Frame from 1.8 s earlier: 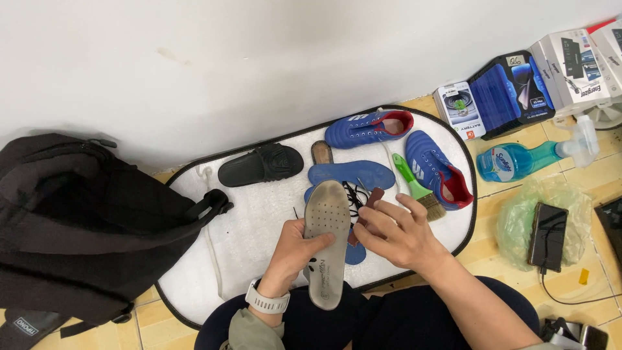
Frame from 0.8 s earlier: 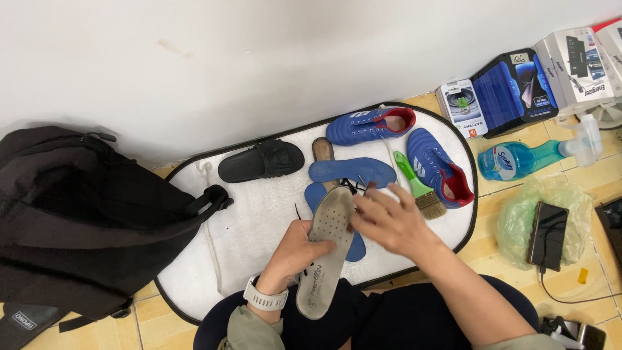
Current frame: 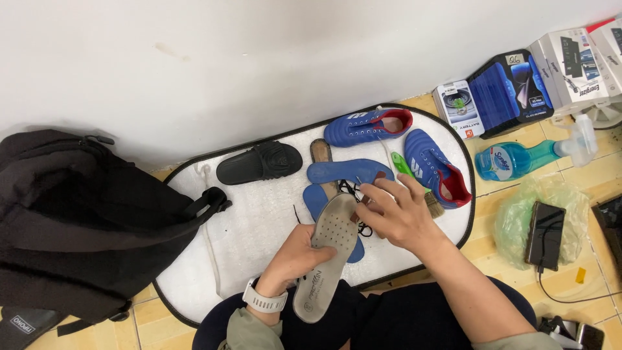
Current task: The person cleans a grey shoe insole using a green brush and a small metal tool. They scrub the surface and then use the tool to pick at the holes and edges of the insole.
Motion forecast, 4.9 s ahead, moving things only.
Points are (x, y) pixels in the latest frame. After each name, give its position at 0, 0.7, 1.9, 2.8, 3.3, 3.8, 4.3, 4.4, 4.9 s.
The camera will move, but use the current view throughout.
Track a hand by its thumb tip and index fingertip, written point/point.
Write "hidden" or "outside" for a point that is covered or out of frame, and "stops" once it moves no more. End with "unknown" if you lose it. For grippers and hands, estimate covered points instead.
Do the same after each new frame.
grey perforated insole: (328, 257) (327, 261) (331, 269) (337, 223) (345, 231) (342, 236) (348, 230) (347, 227) (329, 216)
reddish-brown sanding stick: (369, 193) (363, 200) (338, 215) (368, 200) (360, 204) (355, 204) (364, 198) (362, 203) (352, 209)
left hand: (334, 247)/(342, 244) (335, 249)/(342, 249) (343, 256)/(335, 254) (339, 221)/(340, 216) (352, 230)/(350, 220) (352, 233)/(346, 231) (347, 227)/(341, 213) (348, 227)/(345, 214) (346, 231)/(343, 220)
right hand: (365, 198)/(359, 207) (359, 205)/(352, 210) (336, 225)/(333, 235) (373, 197)/(366, 203) (361, 195)/(358, 206) (352, 202)/(347, 210) (368, 190)/(367, 197) (369, 195)/(363, 200) (351, 218)/(342, 221)

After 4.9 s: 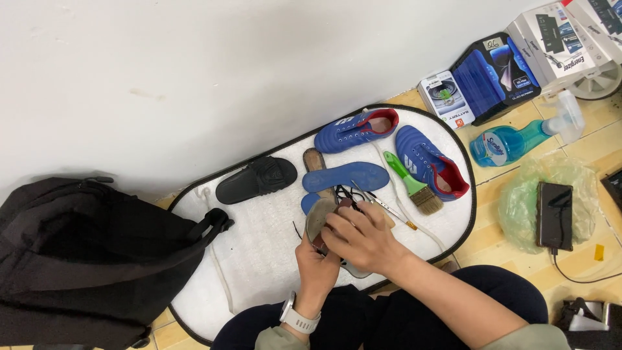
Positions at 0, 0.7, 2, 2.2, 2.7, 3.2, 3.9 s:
grey perforated insole: (320, 226) (329, 231) (323, 227) (321, 224) (333, 230) stops
reddish-brown sanding stick: (334, 218) (338, 221) (340, 217) (328, 226) (343, 208) (342, 214) (347, 201)
left hand: (338, 238)/(333, 228) (335, 238)/(334, 235) (328, 229)/(325, 220) (334, 237)/(330, 225) stops
right hand: (333, 226)/(327, 230) (345, 215)/(339, 223) (340, 210)/(340, 212) (336, 217)/(332, 221) (358, 196)/(347, 205) (352, 201)/(344, 209) (350, 192)/(349, 200)

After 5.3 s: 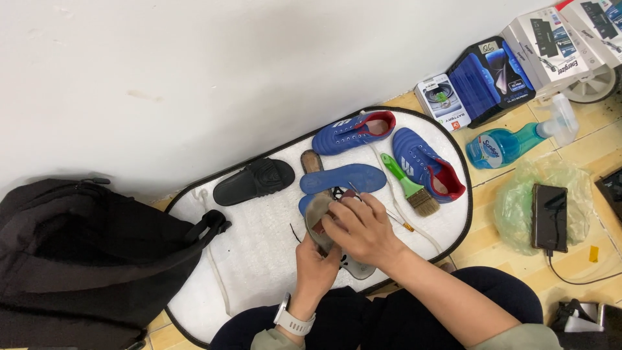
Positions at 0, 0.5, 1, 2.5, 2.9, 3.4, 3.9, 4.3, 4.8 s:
grey perforated insole: (326, 231) (324, 227) (321, 219) (303, 211) (308, 213) (319, 209) (318, 221) (301, 223) (302, 224)
reddish-brown sanding stick: (328, 218) (387, 178) (387, 196) (396, 195) stops
small thin metal pick tool: (397, 219) hidden hidden (321, 243) (325, 234) (342, 219) (357, 219) (333, 233) (325, 229)
left hand: (340, 240)/(337, 232) (324, 233)/(317, 220) (300, 229)/(310, 217) (291, 225)/(299, 217) (300, 227)/(313, 212) (328, 230)/(298, 206) (326, 234)/(328, 223) (315, 231)/(315, 229) (316, 234)/(316, 235)
right hand: (336, 212)/(326, 218) (385, 181)/(384, 183) (378, 196)/(377, 195) (316, 255)/(316, 224) (332, 237)/(323, 219) (339, 230)/(333, 211) (347, 225)/(350, 208) (344, 236)/(345, 247) (341, 235)/(346, 251)

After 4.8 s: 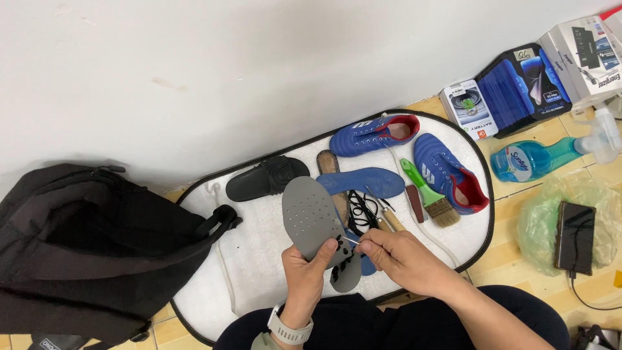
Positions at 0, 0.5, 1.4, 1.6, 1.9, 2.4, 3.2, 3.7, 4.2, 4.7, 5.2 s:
left hand: (334, 241)/(334, 242) (338, 242)/(343, 232) (340, 238)/(347, 228) (340, 238)/(348, 229) (336, 238)/(344, 228) (331, 236)/(340, 224) (338, 237)/(347, 227) (336, 238)/(344, 226) stops

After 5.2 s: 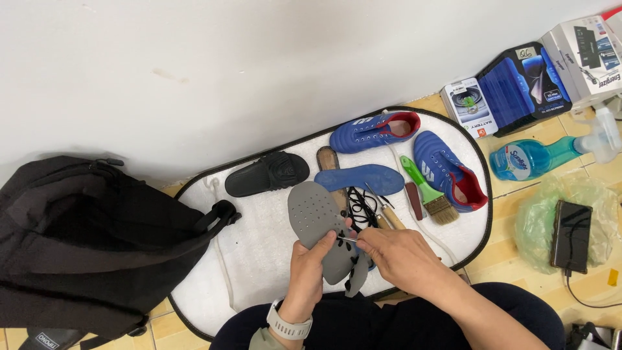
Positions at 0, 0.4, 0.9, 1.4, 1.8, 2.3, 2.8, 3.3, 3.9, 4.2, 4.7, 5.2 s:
small thin metal pick tool: (350, 239) (356, 241) (357, 238) (353, 242) (358, 244) (357, 242) (356, 244) (355, 248) (362, 243) (360, 242) (356, 248) (361, 246)
right hand: (361, 244)/(367, 249) (366, 244)/(369, 257) (364, 241)/(367, 256) (364, 245)/(373, 258) (369, 247)/(378, 258) (367, 244)/(366, 258) (365, 247)/(377, 259) (368, 252)/(366, 255) (372, 244)/(386, 262) (370, 244)/(382, 262) (366, 252)/(378, 265) (371, 249)/(384, 267)

